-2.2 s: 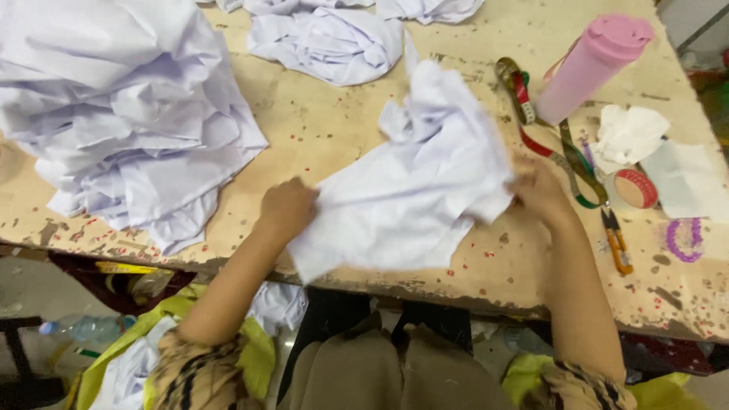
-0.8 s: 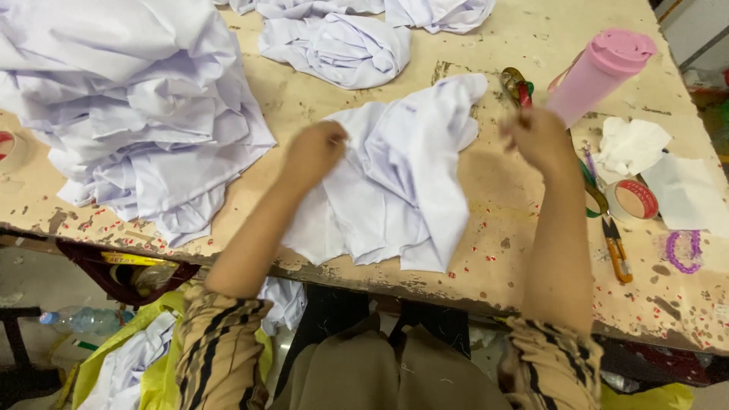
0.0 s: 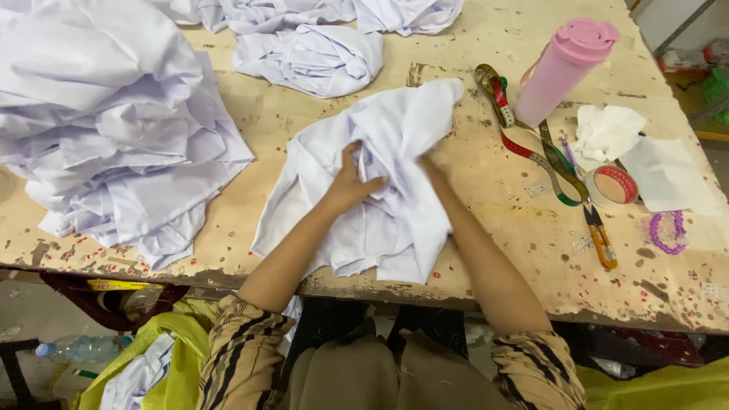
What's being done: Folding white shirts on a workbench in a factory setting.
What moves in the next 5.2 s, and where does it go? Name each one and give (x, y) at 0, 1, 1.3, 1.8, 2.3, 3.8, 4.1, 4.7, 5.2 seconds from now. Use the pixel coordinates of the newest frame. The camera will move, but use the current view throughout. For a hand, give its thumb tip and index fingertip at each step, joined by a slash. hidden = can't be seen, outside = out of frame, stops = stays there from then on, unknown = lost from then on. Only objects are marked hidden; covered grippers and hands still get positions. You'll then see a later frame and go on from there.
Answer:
white short-sleeved shirt: (370, 182) (365, 177) (379, 166) (374, 186) (384, 187) (375, 192) (396, 201) (420, 188) (439, 193)
left hand: (385, 177)/(358, 141) (296, 171)/(291, 145) (293, 193)/(286, 188) (234, 240)/(243, 233) (289, 138)/(288, 124) (267, 191)/(246, 180) (324, 193)/(323, 168) (377, 239)/(385, 223) (387, 156)/(375, 146)
right hand: (416, 167)/(415, 161) (457, 176)/(457, 161) (502, 157)/(508, 154) (504, 215)/(510, 214) (464, 152)/(466, 135) (405, 172)/(403, 156) (359, 185)/(344, 160) (451, 177)/(452, 165) (467, 176)/(464, 161)

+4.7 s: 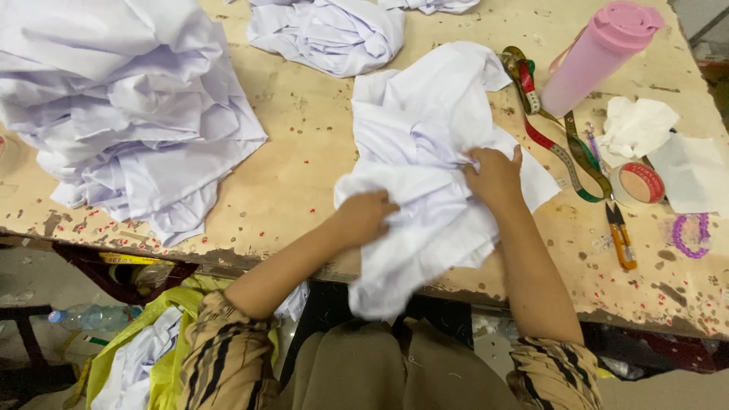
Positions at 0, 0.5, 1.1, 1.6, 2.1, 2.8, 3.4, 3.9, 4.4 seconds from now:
white short-sleeved shirt: (433, 177) (452, 183) (410, 162) (398, 168) (394, 167) (396, 176) (408, 188) (423, 181) (421, 172)
left hand: (387, 227)/(395, 211) (401, 142)/(389, 130) (360, 184)/(342, 163) (354, 207)/(340, 207) (352, 219)/(329, 192) (311, 165)/(277, 164) (304, 169)/(268, 138) (393, 187)/(389, 159) (393, 182)/(386, 170)
right hand: (466, 167)/(467, 154) (483, 167)/(480, 151) (507, 199)/(498, 184) (456, 205)/(457, 188) (472, 206)/(460, 198) (365, 253)/(354, 254) (408, 168)/(400, 173) (415, 183)/(412, 184) (425, 170)/(417, 175)

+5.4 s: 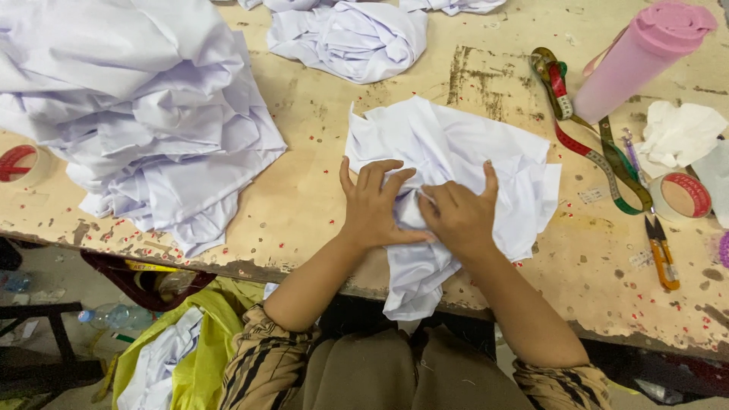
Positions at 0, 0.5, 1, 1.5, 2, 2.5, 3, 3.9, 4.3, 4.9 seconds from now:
white short-sleeved shirt: (444, 182) (445, 185) (446, 183) (446, 184) (440, 199) (444, 180) (439, 197) (439, 195) (438, 196) (433, 203)
left hand: (436, 233)/(411, 173) (368, 176)/(373, 164) (377, 157)/(350, 148) (393, 205)/(392, 191) (373, 249)/(375, 248) (334, 181)/(333, 178) (330, 181)/(331, 187) stops
right hand: (424, 189)/(428, 189) (455, 168)/(461, 171) (424, 182)/(428, 182) (430, 195)/(433, 193) (493, 160)/(471, 130) (490, 196)/(512, 171) (508, 153)/(525, 121) (447, 231)/(449, 214) (465, 235)/(465, 232) (463, 189)/(458, 181)

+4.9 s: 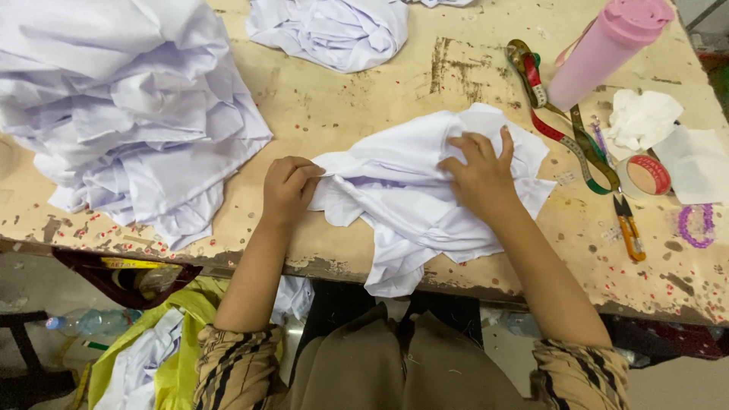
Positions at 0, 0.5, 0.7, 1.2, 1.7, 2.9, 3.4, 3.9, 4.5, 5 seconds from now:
white short-sleeved shirt: (424, 188) (427, 186) (429, 188) (428, 186) (437, 188) (450, 192) (439, 192) (417, 204) (403, 201) (402, 209)
left hand: (318, 167)/(319, 172) (315, 166)/(316, 169) (316, 165)/(318, 169) (313, 169)/(316, 172) (309, 199)/(305, 188) (355, 206)/(352, 186) (418, 206)/(412, 198) (323, 140)/(326, 129) (358, 130)/(354, 131) (359, 137)/(363, 132)
right hand: (452, 174)/(447, 167) (462, 208)/(463, 189) (420, 235)/(428, 226) (455, 190)/(459, 169) (475, 183)/(474, 188) (469, 194)/(467, 191) (463, 198)/(467, 182) (543, 121)/(574, 106) (515, 108)/(516, 111) (511, 117)/(506, 104)

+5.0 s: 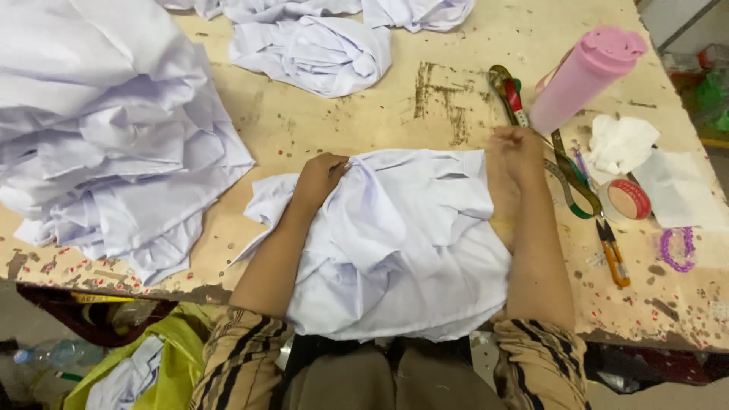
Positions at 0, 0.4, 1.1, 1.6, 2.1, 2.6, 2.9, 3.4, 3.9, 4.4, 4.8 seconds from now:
white short-sleeved shirt: (393, 239) (390, 238) (397, 235) (387, 237) (401, 245) (406, 228) (389, 235) (390, 236) (403, 233) stops
left hand: (348, 166)/(352, 161) (348, 166)/(351, 161) (347, 156)/(348, 153) (343, 162)/(343, 159) (343, 162)/(345, 161) (341, 156)/(344, 154) (341, 153)/(343, 151) (341, 153)/(343, 151) (340, 147)/(340, 145) (336, 146)/(336, 141) (342, 151)/(341, 145)
right hand: (501, 145)/(496, 132) (456, 165)/(475, 137) (499, 181)/(503, 162) (422, 168)/(421, 152) (479, 226)/(488, 200) (503, 115)/(500, 117) (452, 146)/(466, 147) (449, 140)/(461, 131) (492, 153)/(500, 140) (500, 147)/(503, 143) (500, 148)/(502, 147)

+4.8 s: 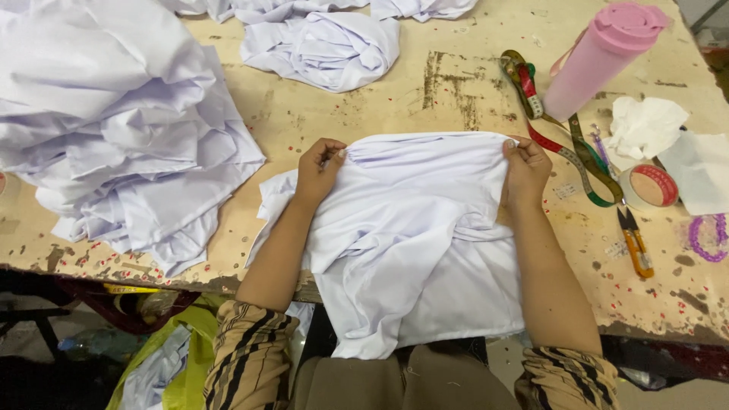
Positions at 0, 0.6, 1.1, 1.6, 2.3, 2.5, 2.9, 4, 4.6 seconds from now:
white short-sleeved shirt: (412, 233) (408, 229) (409, 231) (380, 234) (410, 229) (407, 229) (403, 228) (413, 233) (428, 235)
left hand: (345, 149)/(344, 144) (346, 135)/(345, 131) (348, 135)/(348, 128) (339, 132)/(339, 123) (342, 132)/(343, 123) (340, 128)/(339, 119) (346, 135)/(344, 125) (370, 137)/(364, 121) (313, 196)/(319, 197)
right hand: (510, 140)/(511, 139) (391, 262)/(387, 217) (476, 199)/(493, 200) (344, 260)/(333, 245) (399, 194)/(389, 184) (319, 288)/(305, 288) (436, 179)/(422, 157) (385, 186)/(384, 144) (391, 221)/(390, 218)

